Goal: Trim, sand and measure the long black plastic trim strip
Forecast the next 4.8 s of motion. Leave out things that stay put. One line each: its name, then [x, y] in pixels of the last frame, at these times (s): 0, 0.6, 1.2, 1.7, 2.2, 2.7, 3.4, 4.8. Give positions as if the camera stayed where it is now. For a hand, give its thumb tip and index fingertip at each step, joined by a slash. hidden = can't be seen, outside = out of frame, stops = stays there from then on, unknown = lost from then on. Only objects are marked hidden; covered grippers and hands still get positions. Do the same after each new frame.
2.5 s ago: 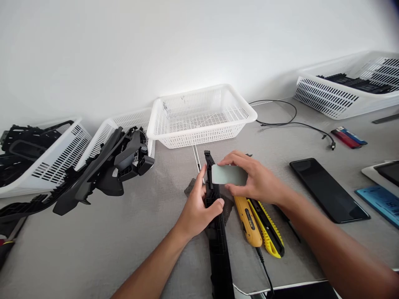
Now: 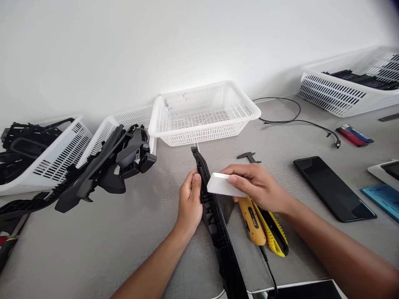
white and pale green sanding block: [227, 185] [229, 204] [236, 188] [233, 191] [232, 192] [228, 202] [232, 192] [227, 197]
left hand: [201, 170]/[208, 174] [205, 173]/[210, 186] [202, 171]/[209, 183] [196, 171]/[207, 173] [199, 170]/[207, 181] [203, 171]/[202, 187] [202, 170]/[203, 187] [198, 170]/[203, 182]
right hand: [224, 179]/[218, 186] [221, 207]/[225, 194] [225, 191]/[231, 182] [224, 198]/[231, 187] [222, 197]/[230, 187] [220, 207]/[227, 193] [220, 195]/[225, 189] [219, 208]/[229, 203]

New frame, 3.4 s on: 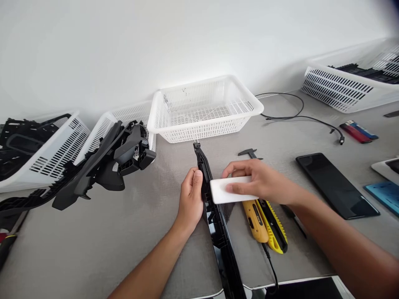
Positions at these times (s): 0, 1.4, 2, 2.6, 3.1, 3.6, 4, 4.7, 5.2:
long black plastic trim strip: [218, 228] [213, 226] [213, 225] [213, 225] [216, 228] [215, 225] [217, 217] [213, 213] [213, 212]
white and pale green sanding block: [233, 189] [228, 194] [228, 191] [227, 195] [223, 196] [228, 190] [227, 180] [231, 190] [230, 191]
left hand: [203, 167]/[203, 184] [198, 166]/[203, 179] [198, 166]/[206, 178] [200, 166]/[203, 181] [205, 168]/[203, 187] [201, 167]/[203, 182] [200, 168]/[212, 185] [202, 167]/[213, 178] [203, 170]/[206, 186]
right hand: [221, 192]/[226, 186] [220, 206]/[230, 200] [221, 204]/[229, 198] [219, 208]/[227, 202] [213, 210]/[220, 203] [217, 200]/[218, 188] [215, 192]/[216, 179] [224, 185]/[227, 183] [222, 196]/[225, 185]

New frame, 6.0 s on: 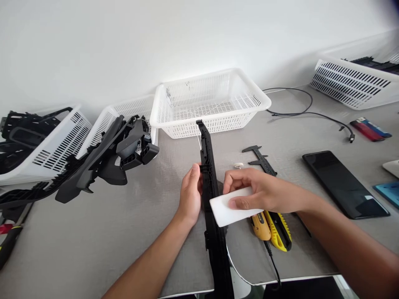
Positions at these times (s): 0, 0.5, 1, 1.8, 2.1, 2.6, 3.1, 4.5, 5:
long black plastic trim strip: [211, 208] [210, 205] [211, 205] [213, 204] [214, 204] [219, 205] [217, 204] [212, 204] [212, 204]
white and pale green sanding block: [235, 206] [235, 211] [239, 202] [234, 181] [232, 183] [231, 185] [237, 180] [230, 195] [231, 193]
left hand: [197, 162]/[210, 168] [195, 161]/[208, 168] [193, 160]/[207, 172] [199, 161]/[210, 173] [199, 162]/[210, 173] [205, 165]/[209, 181] [203, 164]/[210, 179] [189, 160]/[201, 166] [190, 160]/[202, 168]
right hand: [227, 210]/[233, 201] [226, 215]/[237, 203] [226, 209]/[238, 198] [223, 183]/[232, 179] [220, 183]/[229, 181] [220, 185]/[231, 181] [226, 177]/[238, 175] [219, 193]/[228, 189] [220, 193]/[228, 190]

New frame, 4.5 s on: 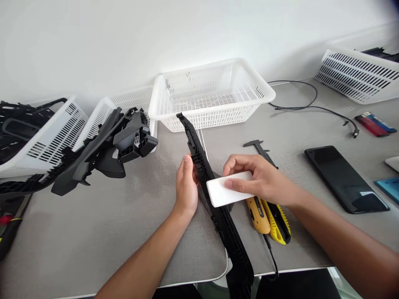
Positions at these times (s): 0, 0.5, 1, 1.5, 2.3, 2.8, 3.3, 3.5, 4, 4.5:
long black plastic trim strip: [211, 198] [212, 198] [213, 197] [209, 184] [207, 179] [206, 178] [209, 176] [206, 177] stops
white and pale green sanding block: [231, 189] [231, 187] [235, 185] [229, 191] [234, 175] [232, 182] [235, 185] [234, 188] [229, 187] [229, 205]
left hand: [188, 153]/[201, 160] [189, 153]/[202, 162] [189, 152]/[201, 163] [187, 153]/[209, 162] [199, 156]/[203, 177] [200, 154]/[202, 177] [204, 155]/[203, 179] [200, 155]/[200, 177] [202, 154]/[200, 177] [199, 154]/[201, 176]
right hand: [219, 187]/[228, 183] [221, 187]/[228, 184] [226, 181]/[235, 179] [219, 188]/[228, 188] [221, 174]/[235, 173] [219, 179]/[230, 175] [225, 177]/[226, 178] [222, 184]/[225, 184] [220, 184]/[226, 185] [223, 201]/[229, 198]

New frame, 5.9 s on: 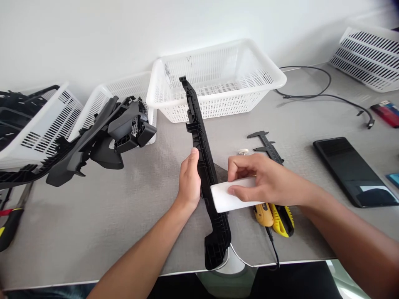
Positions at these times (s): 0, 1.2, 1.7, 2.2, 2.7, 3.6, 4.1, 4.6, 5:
long black plastic trim strip: [206, 166] [207, 166] [215, 166] [210, 168] [216, 165] [212, 168] [206, 168] stops
white and pale green sanding block: [236, 194] [237, 204] [242, 160] [236, 161] [240, 153] [237, 156] [231, 180] [233, 202] [246, 186]
left hand: [197, 144]/[202, 166] [199, 145]/[200, 168] [214, 149]/[215, 174] [206, 145]/[207, 168] [216, 149]/[211, 174] [209, 148]/[210, 168] [199, 146]/[205, 165] [193, 144]/[207, 160] [196, 144]/[208, 161]
right hand: [229, 195]/[238, 190] [229, 204]/[240, 194] [232, 152]/[243, 153] [234, 161]/[236, 151] [231, 165]/[232, 152] [235, 169]/[223, 158] [232, 189]/[218, 180] [237, 211]/[217, 211] [244, 191]/[221, 168]

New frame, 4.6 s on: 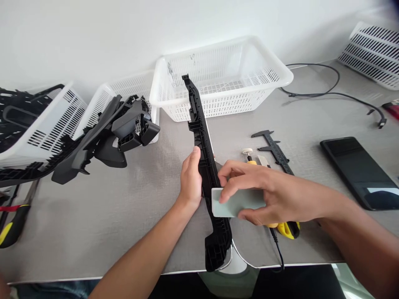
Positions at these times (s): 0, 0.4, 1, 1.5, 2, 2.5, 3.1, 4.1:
long black plastic trim strip: [208, 166] [209, 166] [209, 168] [210, 166] [211, 166] [210, 166] [215, 163] hidden
white and pale green sanding block: [238, 202] [251, 186] [226, 169] [231, 161] [229, 166] [232, 160] [240, 171] [229, 178]
left hand: [197, 143]/[210, 159] [199, 142]/[212, 160] [194, 145]/[207, 163] [199, 147]/[211, 164] [198, 148]/[209, 163] [199, 147]/[209, 163] [208, 145]/[211, 173] unknown
right hand: [241, 211]/[221, 211] [248, 191]/[226, 168] [231, 177]/[216, 174] [234, 172]/[217, 167] [233, 173]/[217, 168] [234, 169]/[218, 163] [226, 169]/[228, 164] [227, 188]/[229, 185]

